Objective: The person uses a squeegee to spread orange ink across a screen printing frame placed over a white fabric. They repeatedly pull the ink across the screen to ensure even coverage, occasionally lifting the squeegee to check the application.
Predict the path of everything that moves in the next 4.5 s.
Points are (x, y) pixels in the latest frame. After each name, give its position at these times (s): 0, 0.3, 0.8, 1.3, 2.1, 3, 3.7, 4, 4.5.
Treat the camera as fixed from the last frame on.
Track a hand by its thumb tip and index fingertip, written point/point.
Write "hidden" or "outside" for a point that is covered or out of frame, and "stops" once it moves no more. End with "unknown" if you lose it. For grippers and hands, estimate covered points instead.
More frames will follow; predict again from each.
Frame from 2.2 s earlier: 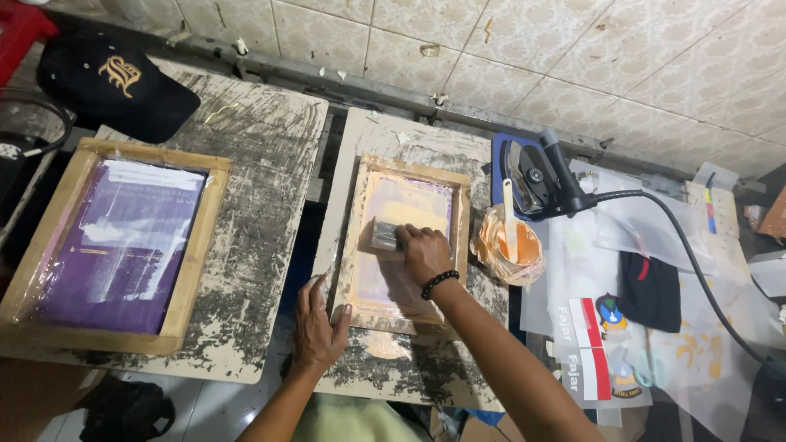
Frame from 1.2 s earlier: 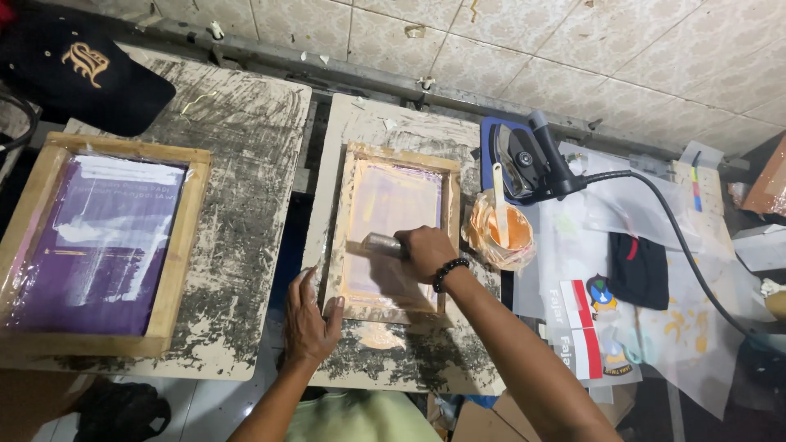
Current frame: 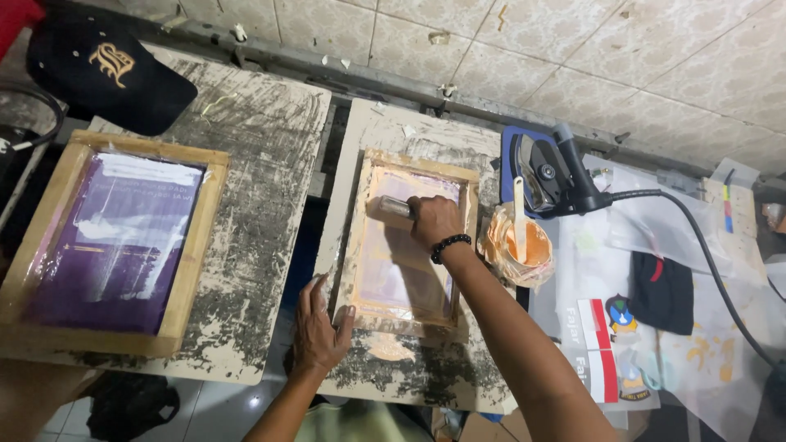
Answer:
metal-handled squeegee: (409, 211) (405, 260) (412, 185) (395, 250) (418, 226) (412, 251) (414, 275) (416, 257) (420, 205)
right hand: (424, 218)/(414, 216) (415, 263)/(412, 269) (413, 195)/(414, 187) (405, 251)/(392, 242) (421, 230)/(420, 228) (419, 255)/(412, 249) (410, 289)/(406, 271) (416, 267)/(406, 244) (418, 213)/(414, 187)

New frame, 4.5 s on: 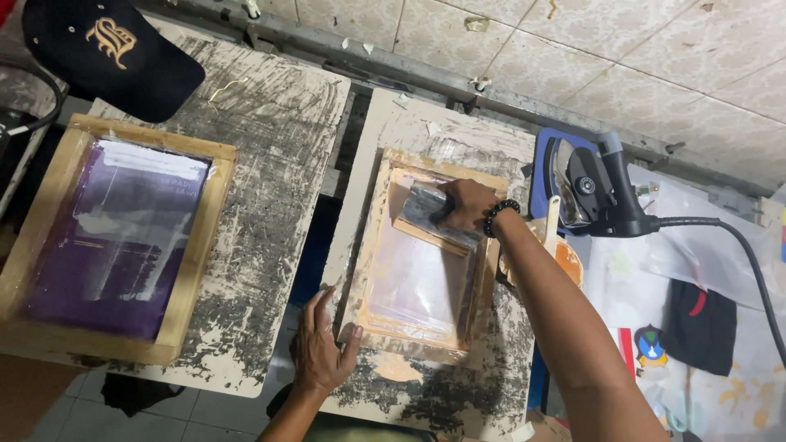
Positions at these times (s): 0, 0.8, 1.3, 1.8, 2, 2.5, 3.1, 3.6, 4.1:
metal-handled squeegee: (438, 217) (453, 204) (488, 215) (432, 229) (429, 244) (436, 206) (423, 277) (420, 259) (439, 215)
right hand: (436, 228)/(434, 197) (450, 210)/(460, 193) (497, 224)/(505, 214) (434, 239)/(430, 215) (444, 244)/(429, 238) (444, 211)/(436, 205) (436, 286)/(430, 282) (425, 262)/(414, 252) (448, 225)/(436, 210)

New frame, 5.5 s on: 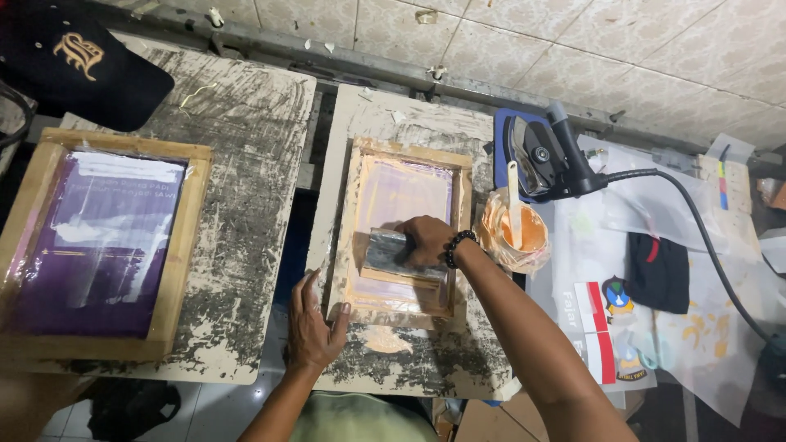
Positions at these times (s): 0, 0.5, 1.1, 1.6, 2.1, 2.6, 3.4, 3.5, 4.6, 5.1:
metal-handled squeegee: (405, 257) (409, 198) (435, 168) (411, 173) (408, 223) (399, 238) (447, 269) (447, 271) (458, 273) (455, 262)
left hand: (345, 305)/(318, 271) (345, 304)/(320, 270) (344, 304)/(319, 269) (344, 306)/(319, 271) (346, 306)/(320, 270) (342, 306)/(317, 272) (343, 301)/(319, 268) (341, 303)/(323, 270) (339, 292)/(324, 271) (337, 290)/(327, 261)
right hand: (401, 266)/(395, 245) (406, 207)/(405, 182) (437, 170)/(440, 168) (413, 174)/(412, 177) (415, 228)/(410, 225) (408, 240)/(397, 236) (444, 271)/(469, 257) (448, 277)/(476, 261) (477, 310)/(478, 299) (466, 298)/(470, 319)

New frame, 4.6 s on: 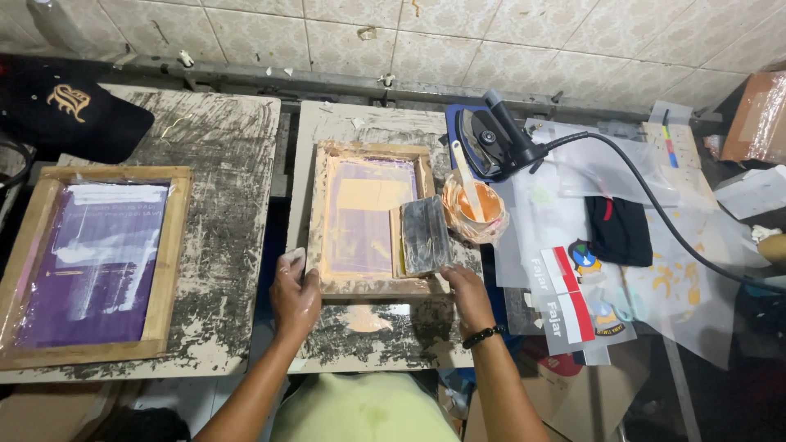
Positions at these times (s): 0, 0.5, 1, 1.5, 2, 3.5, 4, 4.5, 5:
metal-handled squeegee: (420, 237) (420, 232) (413, 245) (409, 246) (394, 184) (403, 245) (406, 240) stops
left hand: (316, 270)/(301, 255) (312, 266)/(302, 243) (313, 280)/(300, 261) (309, 273)/(302, 257) (314, 273)/(302, 254) (380, 241)/(378, 190) (395, 260)/(397, 215) (399, 267)/(404, 228) (400, 283)/(401, 242)
right hand: (439, 265)/(444, 261) (431, 258)/(438, 278) (425, 275)/(438, 292) (408, 251)/(425, 251) (408, 192)/(402, 179) (408, 231)/(385, 226) (412, 223)/(380, 212) (413, 222)/(381, 213) (412, 222)/(386, 217)

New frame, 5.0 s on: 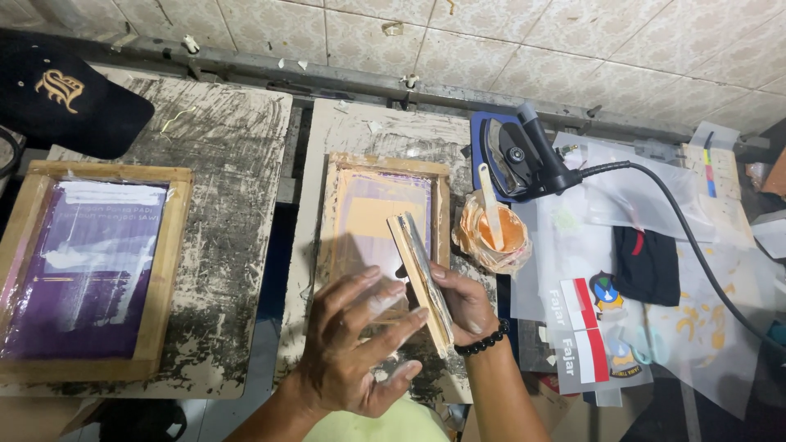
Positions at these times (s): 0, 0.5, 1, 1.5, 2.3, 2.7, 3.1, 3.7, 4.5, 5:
left hand: (417, 367)/(421, 314) (414, 334)/(413, 285) (416, 345)/(419, 297) (423, 359)/(425, 311) (418, 353)/(425, 309) (421, 358)/(430, 316) (425, 367)/(431, 323) (415, 337)/(395, 327) (428, 368)/(433, 324) (428, 370)/(407, 362)
right hand: (431, 275)/(402, 264) (427, 274)/(394, 254) (429, 275)/(397, 259) (430, 273)/(401, 260) (429, 271)/(398, 256) (432, 269)/(405, 257) (431, 266)/(402, 257) (433, 265)/(410, 253) (432, 264)/(406, 258) (435, 264)/(417, 259)

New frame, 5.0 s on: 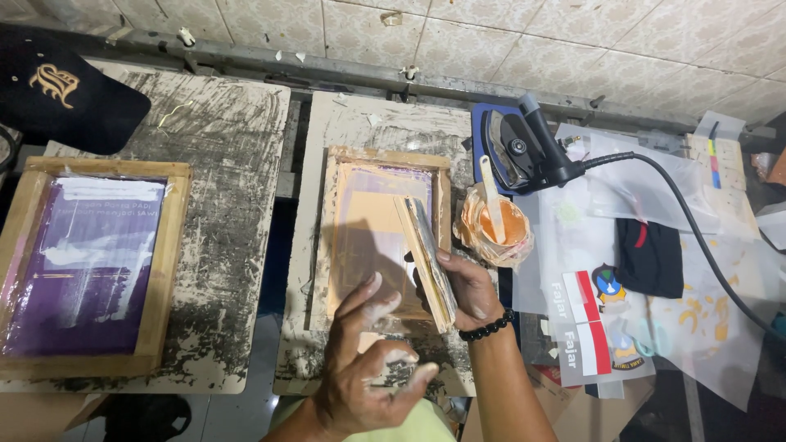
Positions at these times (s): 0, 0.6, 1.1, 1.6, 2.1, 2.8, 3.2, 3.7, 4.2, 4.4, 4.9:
metal-handled squeegee: (426, 263) (428, 262) (448, 260) (490, 284) (466, 258) (388, 192) (385, 194) (387, 178) (385, 235) (392, 229) (388, 236)
left hand: (431, 365)/(410, 357) (436, 361)/(442, 326) (390, 323)/(376, 327) (338, 284)/(326, 245) (316, 284)/(298, 273) (307, 298)/(297, 272) stops
right hand: (437, 258)/(420, 253) (440, 257)/(418, 253) (460, 263)/(429, 261) (503, 281)/(475, 279) (469, 265)/(472, 246) (403, 189)/(387, 182) (396, 197)/(384, 184) (406, 178)/(388, 171) (401, 237)/(382, 222) (406, 235)/(394, 223) (403, 235)/(388, 226)

